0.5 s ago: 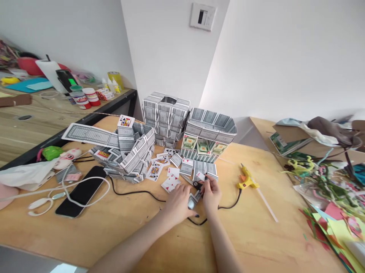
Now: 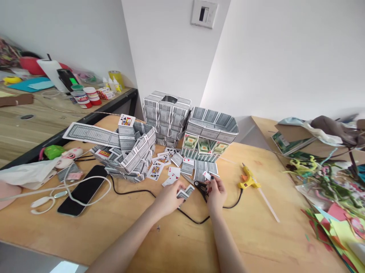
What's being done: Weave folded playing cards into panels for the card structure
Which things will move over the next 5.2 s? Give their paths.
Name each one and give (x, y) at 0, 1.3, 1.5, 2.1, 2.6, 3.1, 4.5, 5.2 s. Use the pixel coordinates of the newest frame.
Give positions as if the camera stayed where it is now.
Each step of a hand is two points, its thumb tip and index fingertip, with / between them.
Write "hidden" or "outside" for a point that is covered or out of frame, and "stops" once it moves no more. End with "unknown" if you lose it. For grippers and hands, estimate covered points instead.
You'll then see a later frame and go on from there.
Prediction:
cut playing card piece with red pips: (207, 176) (201, 178) (200, 178) (200, 178) (196, 178) (196, 175) (181, 177) (185, 180)
folded card with gray patterned back: (185, 193) (171, 169) hidden hidden hidden hidden hidden hidden
flat playing card with patterned back: (155, 171) (155, 171) (157, 170) (161, 169) (164, 175) hidden (157, 170) (157, 170)
left hand: (181, 199)/(185, 189) (171, 172)/(172, 174) (162, 173)/(164, 164) (159, 175)/(161, 170) (162, 170)/(161, 170) (163, 171)/(167, 160) (178, 176)/(180, 178) (183, 182)/(183, 186)
right hand: (213, 179)/(211, 176) (206, 178)/(205, 176) (206, 178)/(205, 177) (205, 179)/(204, 177) (198, 180)/(197, 176) (200, 180)/(198, 174) (181, 186)/(188, 172) (191, 181)/(189, 183)

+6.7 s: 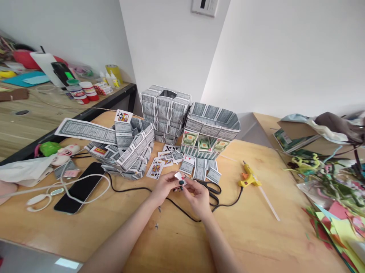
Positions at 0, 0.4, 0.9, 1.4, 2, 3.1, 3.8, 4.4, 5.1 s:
left hand: (183, 182)/(184, 178) (182, 180)/(183, 176) (181, 178)/(183, 176) (180, 177)/(184, 177) (184, 180)/(186, 177) (178, 176)/(180, 174) (180, 178)/(184, 175) stops
right hand: (183, 189)/(182, 180) (185, 186)/(183, 180) (185, 187)/(185, 178) (188, 183)/(186, 181) (194, 180)/(192, 182) (185, 183)/(184, 186) (181, 184)/(177, 188) (181, 183)/(176, 188) (176, 185)/(175, 186)

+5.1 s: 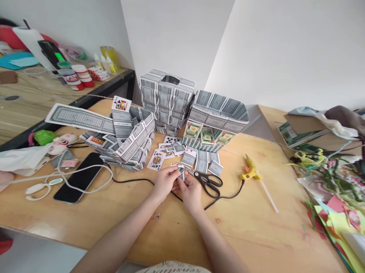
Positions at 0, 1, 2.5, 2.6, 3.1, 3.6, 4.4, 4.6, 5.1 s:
black-handled scissors: (205, 180) (205, 180) (205, 180) (205, 180) (205, 180) (205, 180) (204, 180) (197, 179) (194, 183)
cut playing card piece with red pips: (181, 172) (181, 177) (185, 176) (185, 176) (181, 176) (181, 175) (173, 160) (171, 159) (168, 156)
left hand: (183, 171)/(186, 170) (180, 172)/(184, 174) (181, 178)/(186, 173) (180, 178)/(185, 173) (177, 174)/(183, 170) (180, 174)/(183, 168) (173, 165)/(172, 165) (172, 164)/(170, 166) (166, 160)/(165, 168)
right hand: (178, 178)/(176, 179) (179, 183)/(181, 191) (189, 179)/(185, 175) (189, 179)/(185, 175) (185, 183)/(185, 176) (189, 179)/(183, 181) (212, 188)/(209, 180) (207, 190)/(207, 187) (201, 193)/(204, 193)

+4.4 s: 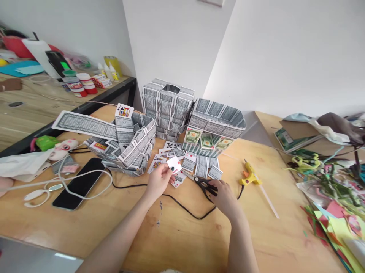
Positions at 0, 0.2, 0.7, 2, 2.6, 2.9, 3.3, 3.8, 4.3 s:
black-handled scissors: (204, 185) (198, 184) (194, 188) (182, 191) (182, 190) stops
left hand: (174, 170)/(173, 170) (173, 169)/(171, 171) (167, 165)/(166, 173) (170, 167)/(168, 173) (173, 169)/(172, 173) (170, 168)/(171, 173) stops
right hand: (212, 194)/(209, 185) (207, 195)/(207, 192) (202, 198)/(204, 198) (188, 197)/(180, 207) (187, 196)/(181, 207) (188, 197)/(180, 206) (187, 196)/(182, 208) (186, 197)/(183, 206) (184, 197)/(181, 206)

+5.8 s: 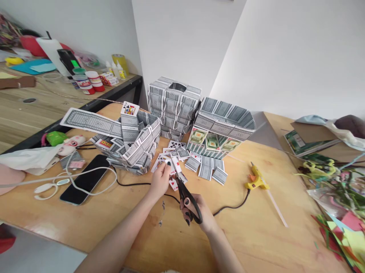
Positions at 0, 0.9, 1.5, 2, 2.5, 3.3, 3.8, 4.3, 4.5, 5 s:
black-handled scissors: (182, 189) (182, 187) (182, 186) (202, 184) (204, 178) (207, 180) stops
cut playing card piece with red pips: (172, 165) (170, 164) (171, 164) (172, 165) (180, 171) (188, 181) (189, 184) (190, 184) (192, 189) hidden
folded square playing card: hidden hidden hidden hidden hidden (173, 163) (168, 162) (178, 170) (186, 181) (191, 184)
left hand: (170, 166)/(168, 174) (171, 167)/(171, 173) (170, 166)/(171, 172) (173, 165)/(174, 170) (184, 177)/(185, 177) (172, 167)/(172, 166) (166, 170)/(168, 158) (175, 170)/(175, 160) (184, 181)/(186, 172) (189, 184)/(191, 185)
right hand: (184, 199)/(182, 209) (182, 198)/(183, 209) (182, 198)/(185, 209) (202, 187)/(203, 189) (205, 183)/(206, 178) (193, 184)/(192, 191) (193, 184)/(193, 195) (186, 190)/(192, 177) (183, 194)/(197, 174) (187, 192)/(193, 176)

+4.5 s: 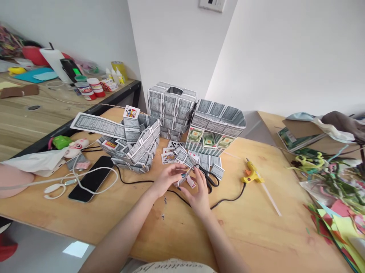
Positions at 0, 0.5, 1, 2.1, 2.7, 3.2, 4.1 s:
folded square playing card: (185, 176) (190, 178) (194, 179) (188, 175) (186, 177) stops
left hand: (183, 176)/(185, 168) (188, 178)/(190, 179) (192, 186)/(194, 176) (187, 175)/(187, 170) (186, 175)/(187, 176) (185, 175)/(185, 178) (186, 176)/(186, 180)
right hand: (183, 188)/(195, 169) (187, 186)/(191, 172) (195, 180)/(195, 176) (193, 179)/(194, 178) (191, 180)/(188, 180) (190, 180)/(187, 182) (191, 181)/(188, 184)

